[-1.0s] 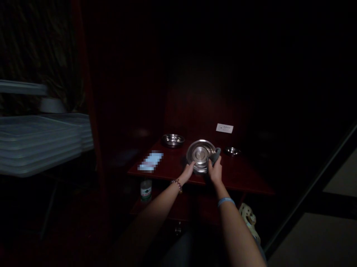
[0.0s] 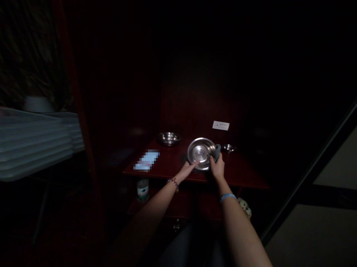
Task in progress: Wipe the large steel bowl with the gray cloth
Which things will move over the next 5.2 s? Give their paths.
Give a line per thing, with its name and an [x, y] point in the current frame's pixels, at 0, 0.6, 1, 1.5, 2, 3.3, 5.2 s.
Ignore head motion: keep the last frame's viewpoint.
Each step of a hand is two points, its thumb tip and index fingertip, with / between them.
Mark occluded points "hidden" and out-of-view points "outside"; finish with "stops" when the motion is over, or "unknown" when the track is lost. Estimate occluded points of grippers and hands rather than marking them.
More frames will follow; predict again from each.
gray cloth: [216, 153] [215, 157] [214, 157] [213, 159] [216, 157] [215, 156] [208, 157]
right hand: [212, 157]/[214, 154] [209, 158]/[209, 159] [209, 158]/[213, 158] [205, 159]/[205, 161] [208, 158]/[208, 160] [207, 157]/[207, 159] [200, 161]/[207, 154]

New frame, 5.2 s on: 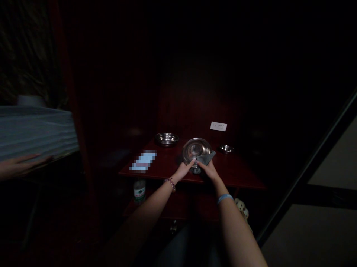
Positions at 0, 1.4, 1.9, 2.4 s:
large steel bowl: [197, 152] [198, 155] [199, 153] [202, 159]
gray cloth: [206, 158] [209, 161] [208, 160] [214, 160]
left hand: [196, 160]/[196, 156] [196, 165]/[197, 161] [200, 165]/[200, 158] [199, 168]/[199, 161]
right hand: [197, 162]/[204, 154] [205, 160]/[206, 159] [204, 159]/[205, 159] [209, 161]/[210, 161]

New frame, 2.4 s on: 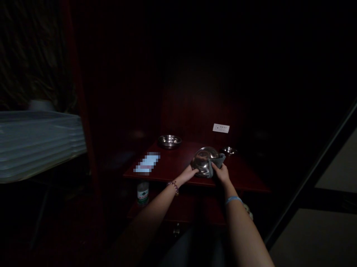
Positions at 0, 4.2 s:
left hand: [201, 170]/[202, 163] [196, 163]/[194, 157]

